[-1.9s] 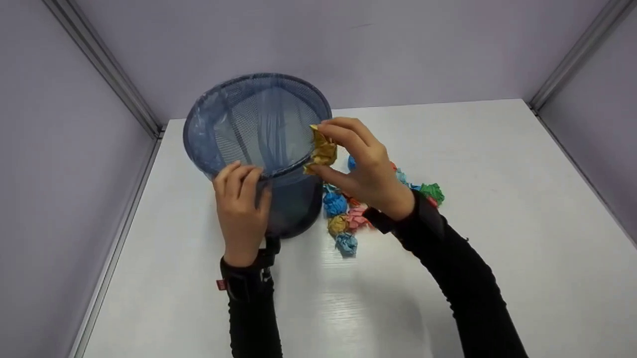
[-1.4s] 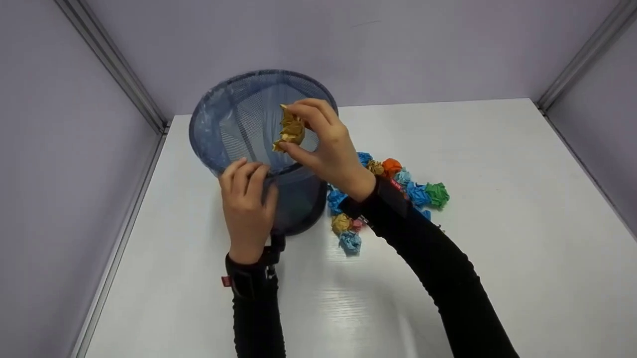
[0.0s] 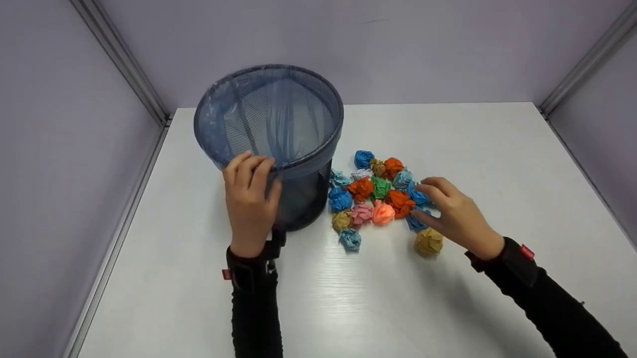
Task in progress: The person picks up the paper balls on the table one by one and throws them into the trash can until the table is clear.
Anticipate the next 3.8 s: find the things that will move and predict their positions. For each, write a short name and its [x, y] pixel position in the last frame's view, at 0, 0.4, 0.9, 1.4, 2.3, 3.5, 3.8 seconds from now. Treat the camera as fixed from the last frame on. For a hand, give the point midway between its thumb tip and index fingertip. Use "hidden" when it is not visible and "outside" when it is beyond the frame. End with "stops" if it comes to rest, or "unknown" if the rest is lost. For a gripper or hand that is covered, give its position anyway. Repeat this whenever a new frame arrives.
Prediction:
tan paper ball: [428, 243] [428, 242] [428, 244] [428, 238] [401, 150] [305, 121] hidden
right hand: [413, 201] [420, 232] [417, 243] [420, 239] [393, 153] [299, 122] [305, 123]

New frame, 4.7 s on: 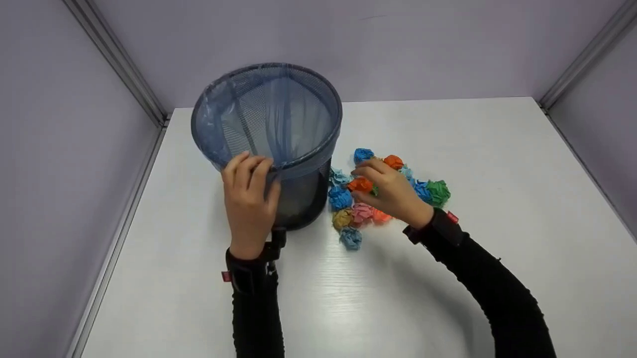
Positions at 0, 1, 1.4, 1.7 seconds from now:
pink paper ball: [361, 213] [361, 216] [364, 216] [370, 195]
right hand: [353, 184] [362, 218] [363, 213] [367, 195]

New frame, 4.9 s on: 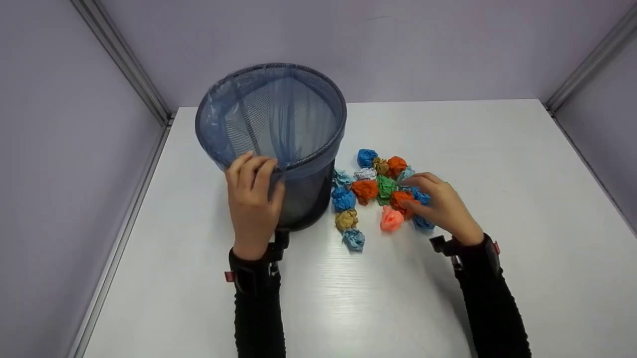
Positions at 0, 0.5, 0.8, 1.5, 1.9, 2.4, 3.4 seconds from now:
blue paper ball: [423, 221] [423, 221] [424, 217] [424, 218] [434, 208] [410, 202] [311, 121]
right hand: [402, 194] [428, 207] [424, 213] [421, 215] [432, 210] [409, 203] [313, 124]

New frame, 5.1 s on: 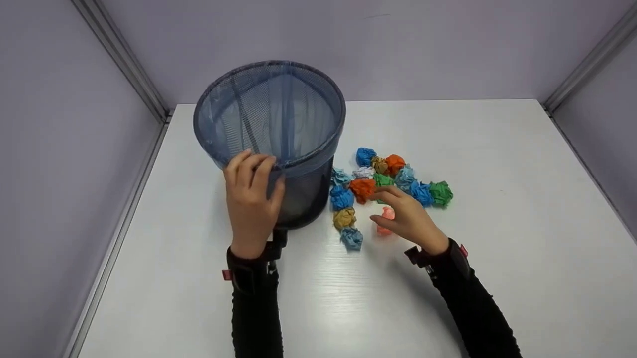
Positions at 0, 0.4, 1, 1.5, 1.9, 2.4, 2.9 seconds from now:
salmon paper ball: [386, 221] [386, 221] [388, 224] [386, 227] [384, 219] [379, 179] [337, 120]
right hand: [371, 208] [376, 214] [379, 222] [378, 226] [371, 220] [362, 180] [321, 128]

